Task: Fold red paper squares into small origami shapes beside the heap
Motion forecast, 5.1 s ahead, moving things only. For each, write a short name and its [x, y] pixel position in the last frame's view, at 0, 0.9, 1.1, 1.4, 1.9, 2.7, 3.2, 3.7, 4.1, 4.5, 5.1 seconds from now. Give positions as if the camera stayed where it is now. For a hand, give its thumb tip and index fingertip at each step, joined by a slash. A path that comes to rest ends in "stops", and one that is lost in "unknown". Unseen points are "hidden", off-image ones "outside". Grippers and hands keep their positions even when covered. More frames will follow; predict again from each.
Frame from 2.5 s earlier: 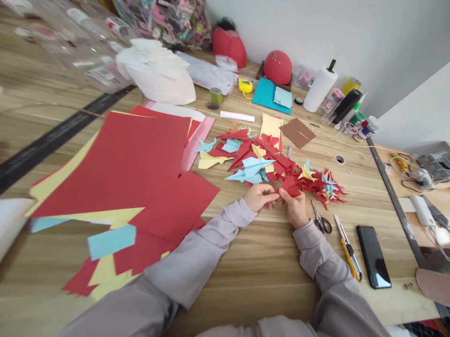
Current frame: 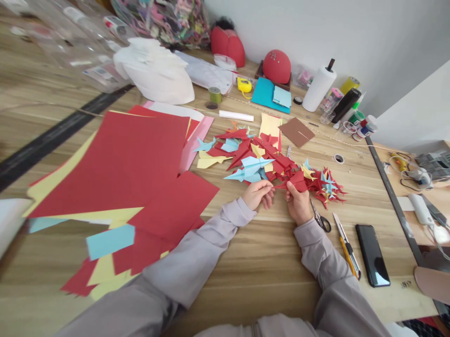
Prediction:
small folded red paper: [295, 183] [289, 186] [288, 186] [285, 187] [283, 182] [283, 180] [282, 189] [267, 185] [263, 180] [263, 186] [264, 186]
left hand: [277, 186]/[274, 191] [282, 194]/[278, 194] [283, 196]/[275, 199] [283, 195]/[274, 198] [281, 192]/[271, 196] [277, 186]/[273, 193] [284, 198]/[279, 188] [278, 190]/[272, 188] [275, 187]/[270, 183] [275, 193]/[273, 191] [277, 195]/[274, 190]
right hand: [288, 183]/[291, 186] [280, 188]/[283, 196] [280, 189]/[281, 197] [286, 184]/[283, 194] [287, 185]/[284, 191] [281, 190]/[279, 193] [284, 194]/[281, 197] [275, 197]/[272, 197] [280, 192]/[285, 186] [277, 192]/[276, 194] [275, 195]/[277, 191]

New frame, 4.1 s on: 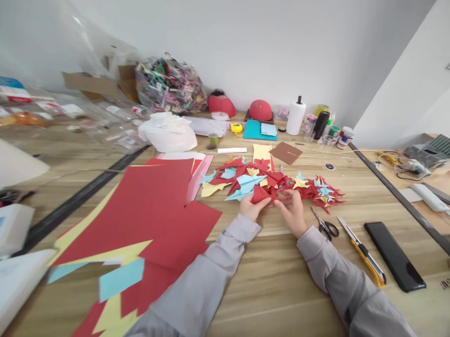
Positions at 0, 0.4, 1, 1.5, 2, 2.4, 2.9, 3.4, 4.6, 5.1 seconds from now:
small folded red paper: [260, 195] [261, 200] [262, 200] [261, 198] [263, 203] [262, 201] [264, 202] [264, 204] [265, 203] [268, 204]
left hand: [272, 199]/[268, 197] [273, 204]/[272, 204] [274, 205]/[273, 202] [273, 203]/[269, 201] [272, 207]/[271, 203] [271, 206]/[271, 202] [273, 205]/[273, 202] stops
right hand: [277, 201]/[281, 196] [274, 202]/[275, 205] [273, 205]/[275, 201] [273, 205]/[275, 201] [274, 206]/[273, 204] [274, 205]/[275, 203] [272, 206]/[274, 201] [273, 206]/[276, 206] stops

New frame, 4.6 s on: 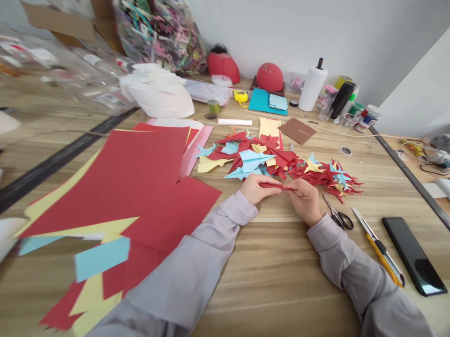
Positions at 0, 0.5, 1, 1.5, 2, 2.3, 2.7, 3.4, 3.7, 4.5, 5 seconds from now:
left hand: [284, 192]/[282, 185] [284, 192]/[281, 188] [283, 191]/[281, 188] [281, 190]/[279, 188] [282, 190]/[279, 189] [281, 189]/[277, 187] [281, 190]/[278, 184] [279, 191]/[279, 185] [279, 193]/[279, 169] [281, 190]/[274, 186] [278, 188]/[274, 185]

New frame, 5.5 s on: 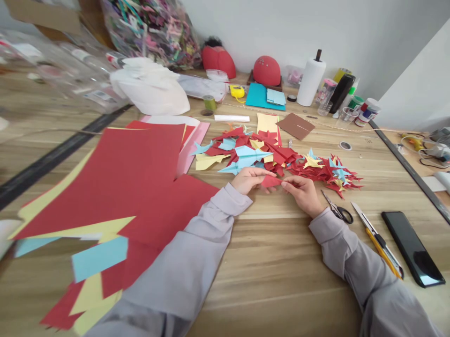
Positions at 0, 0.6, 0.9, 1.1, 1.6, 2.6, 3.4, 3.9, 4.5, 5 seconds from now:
small folded red paper: [271, 182] [271, 183] [270, 182] [269, 181] [270, 181] [273, 184] [273, 183] [272, 179] [275, 183] [280, 185]
left hand: [271, 180]/[276, 177] [281, 193]/[277, 181] [279, 188]/[277, 182] [279, 187]/[277, 182] [281, 186]/[276, 182] [282, 185]/[276, 185] [279, 179]/[273, 181] [276, 172]/[277, 175] [281, 186]/[278, 183] [283, 187]/[277, 188]

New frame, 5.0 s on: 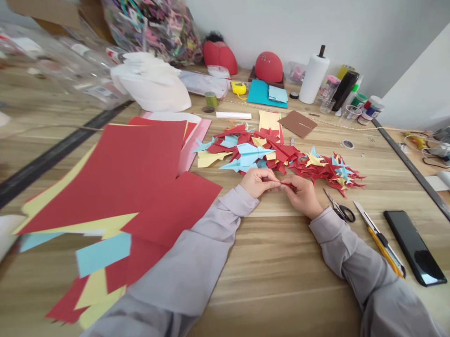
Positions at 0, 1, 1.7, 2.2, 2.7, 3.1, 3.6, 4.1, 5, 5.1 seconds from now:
small folded red paper: [283, 183] [280, 179] [279, 180] [274, 188] [273, 191] [270, 195] stops
left hand: [285, 185]/[280, 186] [283, 181]/[280, 180] [282, 180]/[280, 179] [286, 181]/[285, 179] [289, 180]/[289, 180] [288, 183]/[286, 185] [290, 183]/[285, 184] [291, 181]/[287, 187] stops
right hand: [282, 185]/[279, 187] [282, 183]/[281, 180] [283, 182]/[285, 179] [285, 181]/[287, 182] [286, 182]/[287, 184] [284, 183]/[286, 185] [287, 180]/[288, 181] [287, 181]/[287, 181] [290, 177]/[286, 182] [290, 177]/[287, 182]

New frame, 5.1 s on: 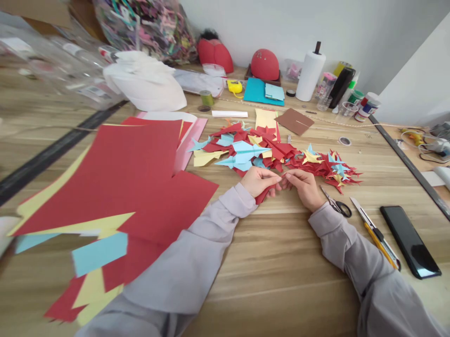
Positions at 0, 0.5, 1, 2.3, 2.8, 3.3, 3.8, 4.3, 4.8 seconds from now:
small folded red paper: [264, 195] [263, 195] [280, 176] [278, 176] [278, 177] stops
left hand: [287, 179]/[282, 186] [287, 179]/[282, 186] [275, 178]/[273, 179] stops

